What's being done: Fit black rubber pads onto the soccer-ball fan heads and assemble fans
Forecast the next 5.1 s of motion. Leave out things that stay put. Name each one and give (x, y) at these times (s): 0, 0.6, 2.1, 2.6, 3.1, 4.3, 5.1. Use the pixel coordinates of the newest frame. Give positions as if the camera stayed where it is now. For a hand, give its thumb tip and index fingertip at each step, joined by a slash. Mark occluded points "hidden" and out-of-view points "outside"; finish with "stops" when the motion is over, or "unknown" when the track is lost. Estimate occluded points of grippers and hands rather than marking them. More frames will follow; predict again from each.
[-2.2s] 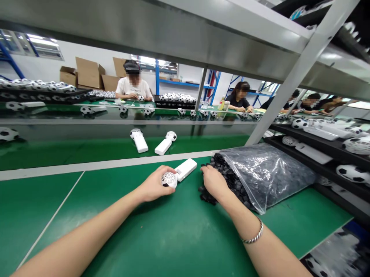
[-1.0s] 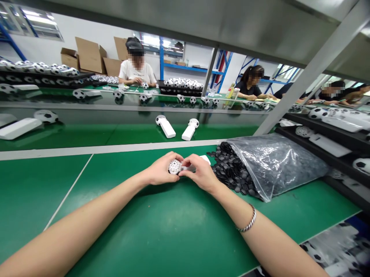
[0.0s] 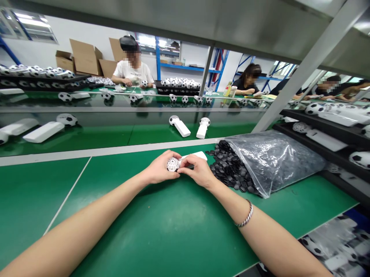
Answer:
white soccer-ball handheld fan: (185, 161) (184, 160) (154, 135) stops
white soccer-ball handheld fan: (15, 129) (15, 129) (62, 126) (93, 139) (140, 159) (180, 163) (180, 168)
black rubber pad: hidden hidden hidden hidden hidden (194, 159) (181, 171)
left hand: (179, 174)/(182, 160) (177, 173)/(180, 160) (65, 133)/(50, 125) unknown
right hand: (179, 170)/(181, 169) (178, 168)/(182, 166) (209, 161)/(212, 156) (210, 164)/(206, 160) (192, 168)/(195, 168) (197, 159)/(193, 159) (184, 172)/(182, 165)

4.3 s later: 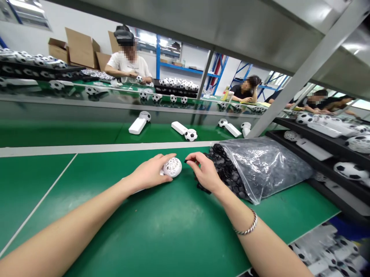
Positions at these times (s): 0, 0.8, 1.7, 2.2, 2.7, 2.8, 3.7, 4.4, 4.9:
black rubber pad: (187, 162) (173, 174) (173, 173) (175, 173) (175, 173) (176, 173) hidden hidden hidden
black rubber pad: hidden hidden hidden hidden hidden hidden hidden (183, 166) (177, 173)
left hand: (171, 178)/(175, 155) (176, 178)/(177, 158) (175, 177)/(177, 155) (175, 176)/(176, 155) (175, 176)/(177, 157) (175, 176)/(178, 158) (156, 168)/(176, 160) (159, 170)/(174, 158) (180, 179)/(175, 160)
right hand: (190, 161)/(186, 161) (176, 175)/(174, 167) (177, 175)/(176, 172) (177, 174)/(179, 165) (176, 175)/(175, 161) (178, 172)/(177, 159) (195, 170)/(195, 168) (185, 168)/(182, 168) (180, 174)/(179, 174)

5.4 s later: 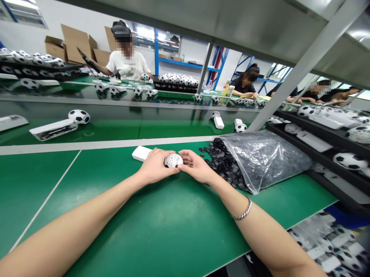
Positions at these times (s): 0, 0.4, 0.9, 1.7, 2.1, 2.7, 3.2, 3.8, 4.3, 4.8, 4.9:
white soccer-ball handheld fan: (166, 160) (169, 159) (171, 158) (170, 157) (166, 153) (171, 155) (175, 153) (175, 157) (178, 156) (164, 146) (134, 119)
black rubber pad: hidden hidden hidden hidden hidden hidden hidden (181, 161) (174, 165) hidden hidden
left hand: (179, 170)/(178, 156) (179, 174)/(176, 155) (176, 176)/(181, 157) (170, 175)/(179, 155) (177, 174)/(180, 156) (176, 173)/(179, 153) (173, 169)/(173, 154) (173, 172)/(173, 152) (174, 169)/(175, 156) (167, 159)/(166, 145) (150, 142)/(146, 130)
right hand: (178, 167)/(178, 156) (196, 151)/(196, 149) (204, 154)/(199, 154) (181, 166)/(177, 168) (177, 168)/(176, 168) (187, 151)/(187, 152) (195, 156)/(192, 155) (183, 161)/(182, 161) (177, 165)/(176, 165) (189, 154)/(190, 151) (196, 152)/(199, 148)

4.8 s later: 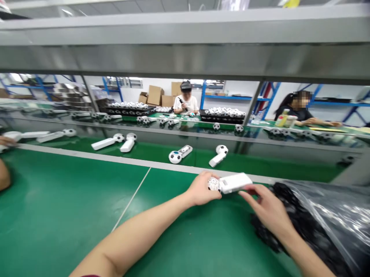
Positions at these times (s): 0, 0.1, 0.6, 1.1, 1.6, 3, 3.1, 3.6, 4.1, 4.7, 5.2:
white soccer-ball handheld fan: (228, 184) (206, 157) (163, 143) (196, 154) stops
white soccer-ball handheld fan: (180, 154) (180, 154) (180, 154) (201, 148) (236, 199) (229, 197) (229, 197) (230, 200) (226, 192) (228, 192) (229, 191)
black rubber pad: hidden hidden hidden hidden hidden hidden hidden hidden (241, 197) (233, 203) (230, 202)
left hand: (217, 194)/(216, 178) (202, 171)/(198, 159) (172, 150)/(166, 145) (201, 154)/(191, 139) (238, 210)/(227, 178) (230, 206)/(228, 187) (230, 206)/(229, 188) (221, 206)/(227, 189) (212, 190)/(233, 188) (227, 214)/(231, 187) (232, 209)/(227, 187)
right hand: (242, 194)/(243, 191) (250, 194)/(253, 189) (266, 206)/(260, 204) (261, 200)/(256, 194) (248, 200)/(245, 197) (231, 204)/(233, 193) (231, 204)/(233, 193) (241, 212)/(245, 207) (244, 202)/(240, 198) (237, 205)/(234, 204) (232, 204)/(231, 190)

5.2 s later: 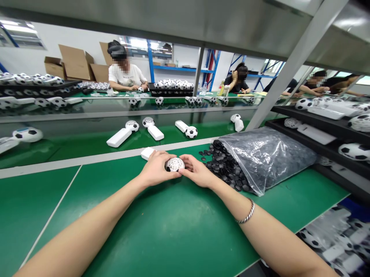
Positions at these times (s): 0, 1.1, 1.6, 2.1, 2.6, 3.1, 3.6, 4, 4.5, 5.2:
white soccer-ball handheld fan: (169, 162) (175, 162) (175, 162) (175, 161) (171, 161) (173, 157) (178, 159) (179, 162) (183, 160) (179, 162)
black rubber pad: hidden (190, 163) (181, 166) (180, 174) (180, 173) hidden hidden hidden hidden hidden
left hand: (181, 175)/(177, 158) (177, 179)/(183, 162) (174, 180)/(184, 163) (181, 178)/(184, 163) (181, 178)/(183, 164) (177, 176)/(176, 159) (174, 174)/(176, 158) (175, 174)/(177, 160) (182, 167)/(183, 168) (176, 173)/(175, 158)
right hand: (180, 171)/(179, 160) (192, 163)/(192, 163) (186, 168)/(181, 168) (180, 174)/(182, 169) (181, 173)/(186, 172) (206, 167)/(206, 166) (206, 161)/(202, 162) (187, 164)/(185, 163) stops

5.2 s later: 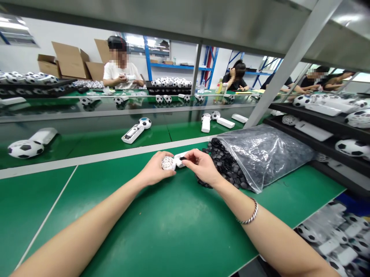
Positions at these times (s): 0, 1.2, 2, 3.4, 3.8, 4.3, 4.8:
white soccer-ball handheld fan: (176, 161) (179, 162) (140, 129) (169, 129) stops
white soccer-ball handheld fan: (136, 130) (136, 130) (136, 130) (169, 176) (175, 172) (171, 169) (174, 170)
black rubber pad: (182, 158) (172, 169) hidden hidden hidden hidden hidden
left hand: (175, 172)/(173, 157) (177, 174)/(176, 160) (139, 140)/(135, 132) (154, 191)/(162, 168) (168, 182)/(181, 155) (182, 179)/(179, 156) (185, 178)/(180, 159)
right hand: (183, 162)/(185, 161) (174, 170)/(176, 169) (195, 169)/(193, 162) (193, 163)/(189, 160) (194, 160)/(190, 159) (184, 170)/(181, 169) (180, 173)/(178, 156)

